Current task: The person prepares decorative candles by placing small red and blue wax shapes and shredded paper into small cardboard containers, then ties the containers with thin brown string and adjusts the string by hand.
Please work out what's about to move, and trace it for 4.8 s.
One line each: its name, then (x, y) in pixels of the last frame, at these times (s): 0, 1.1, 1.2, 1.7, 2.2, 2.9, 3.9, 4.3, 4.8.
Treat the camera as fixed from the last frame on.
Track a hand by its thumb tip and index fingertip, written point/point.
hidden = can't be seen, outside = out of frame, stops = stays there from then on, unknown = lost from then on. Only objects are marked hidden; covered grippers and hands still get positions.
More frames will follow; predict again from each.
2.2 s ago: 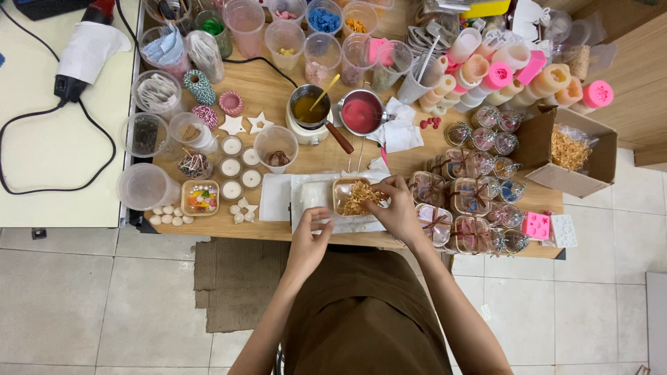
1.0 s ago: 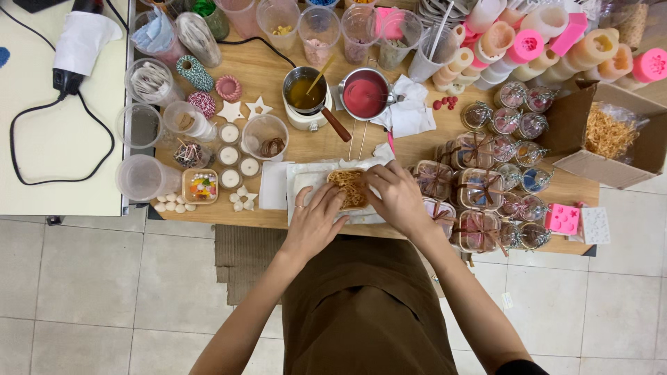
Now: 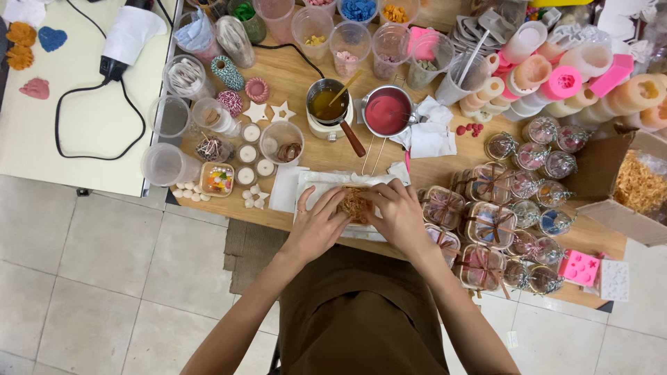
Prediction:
small square container: (355, 205) (344, 215) stops
bunch of tan shredded paper: (355, 205) (340, 218) stops
orange wax flower: (19, 57) (19, 57) (19, 57) (19, 57) (12, 50) outside (346, 222) (346, 220) (341, 211)
left hand: (344, 224)/(341, 218) (206, 165)/(195, 155) (167, 142)/(153, 132) outside outside outside (340, 228)/(340, 221) (343, 225)/(342, 220) (279, 213)/(275, 206)
right hand: (367, 212)/(364, 195) (239, 131)/(239, 117) (218, 133)/(219, 120) (179, 125)/(176, 112) (207, 122)/(207, 111) (235, 124)/(238, 109) (415, 263)/(420, 250) (399, 254)/(401, 241) (295, 197)/(293, 180)

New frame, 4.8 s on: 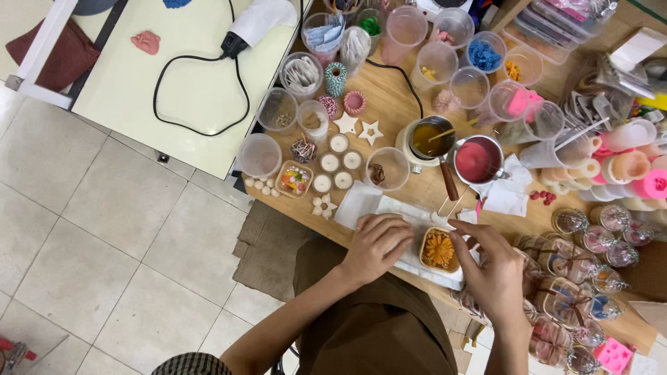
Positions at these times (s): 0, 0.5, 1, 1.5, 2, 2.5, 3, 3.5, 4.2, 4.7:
round brown paper tag: hidden hidden hidden (325, 124) (345, 117) (443, 255) (447, 261) (445, 258) hidden hidden
left hand: (409, 241)/(408, 234) (319, 188)/(323, 181) (306, 174)/(310, 168) (308, 175)/(313, 170) (325, 169)/(328, 156) (421, 241)/(433, 228) (422, 256)/(447, 247) (415, 256)/(439, 247) (382, 130)/(390, 116) (356, 113)/(363, 97)
right hand: (454, 238)/(455, 220) (325, 115)/(330, 110) (319, 121)/(332, 122) (323, 119)/(330, 116) (355, 123)/(356, 104) (455, 264)/(456, 259) (450, 265)/(455, 260) (447, 267)/(453, 260) (422, 2)/outside (397, 5)/outside

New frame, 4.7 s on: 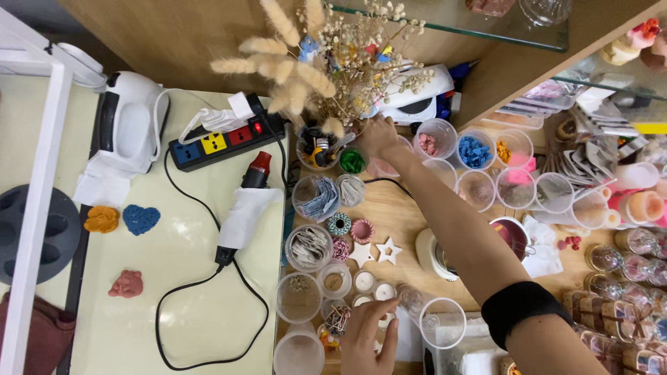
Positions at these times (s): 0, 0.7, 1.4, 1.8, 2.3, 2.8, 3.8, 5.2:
small square container: (511, 368) (511, 368) (511, 368) (511, 368) (511, 368) (511, 368) (511, 368) outside
small pink ribbon bow: hidden (517, 253) (501, 370) outside outside outside stops
left hand: (394, 322)/(394, 303) (485, 320)/(468, 283) outside outside outside outside outside outside/(472, 374)
right hand: (356, 139)/(360, 127) (552, 265)/(557, 240) outside/(533, 372) outside outside (606, 342)/(607, 332) outside outside

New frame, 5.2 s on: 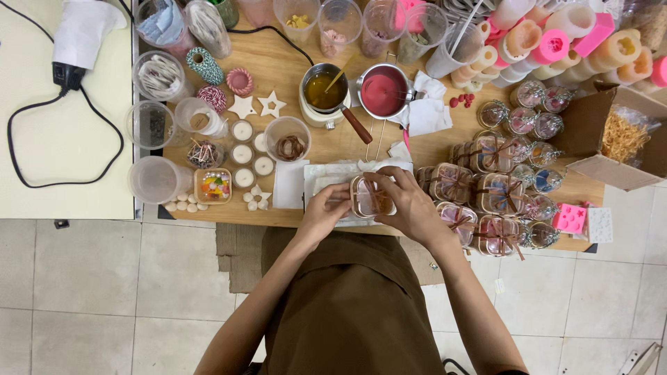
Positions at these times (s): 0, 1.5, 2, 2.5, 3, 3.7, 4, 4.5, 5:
thin brown ribbon: hidden hidden hidden hidden hidden (249, 136) (291, 114) (370, 155) (384, 172)
left hand: (351, 202)/(351, 186) (380, 221)/(376, 166) (383, 217)/(381, 169) (379, 221)/(374, 169) (293, 164)/(252, 155) (303, 160)/(253, 124) (286, 142)/(281, 103) (353, 187)/(365, 213) (339, 200)/(355, 215)
right hand: (378, 221)/(367, 174) (406, 208)/(401, 192) (398, 205)/(392, 196) (388, 164)/(393, 155) (286, 151)/(289, 151) (287, 128)/(276, 121) (327, 116)/(312, 109) (414, 130)/(404, 123) (448, 134)/(440, 124)

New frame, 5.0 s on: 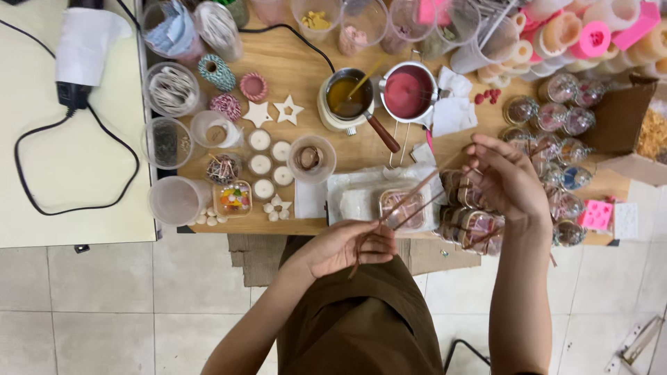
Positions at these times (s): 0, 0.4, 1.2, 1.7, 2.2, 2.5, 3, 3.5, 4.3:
thin brown ribbon: (419, 190) (418, 190) (399, 238) (416, 219) (409, 232) (407, 232) (428, 217) hidden hidden
left hand: (373, 220)/(390, 236) (377, 220)/(392, 237) (383, 267)/(385, 206) (399, 222)/(394, 224) (389, 230)/(382, 233) (383, 230)/(375, 214) (382, 221)/(380, 193) (379, 210)/(377, 190) (379, 205)/(384, 184)
right hand: (487, 148)/(477, 137) (482, 146)/(473, 133) (400, 255)/(393, 239) (433, 223)/(431, 210) (431, 228)/(439, 208) (435, 230)/(438, 202) (433, 216)/(429, 191) (432, 212)/(427, 194) (432, 196)/(431, 189)

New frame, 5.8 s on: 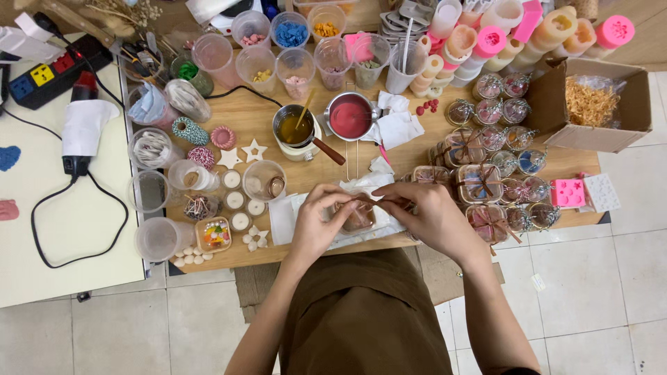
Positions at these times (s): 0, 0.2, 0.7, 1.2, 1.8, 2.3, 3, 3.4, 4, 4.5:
thin brown ribbon: (363, 199) (366, 197) (370, 192) (374, 204) (378, 212) (374, 211) (366, 207) (362, 216) (369, 229) (360, 219)
left hand: (352, 206)/(351, 199) (353, 200)/(353, 187) (361, 202)/(366, 193) (373, 215)/(377, 207) (372, 219)/(373, 214) (362, 225)/(359, 217) (355, 235)/(352, 236) (360, 251)/(355, 248) (376, 242)/(360, 239) (362, 235)/(360, 233)
right hand: (387, 207)/(382, 196) (383, 206)/(381, 194) (389, 203)/(382, 191) (384, 201)/(379, 175) (386, 214)/(382, 204) (393, 208)/(386, 189) (380, 184)/(378, 188) (372, 179)/(371, 184) (382, 217)/(364, 212) (363, 198)/(364, 193)

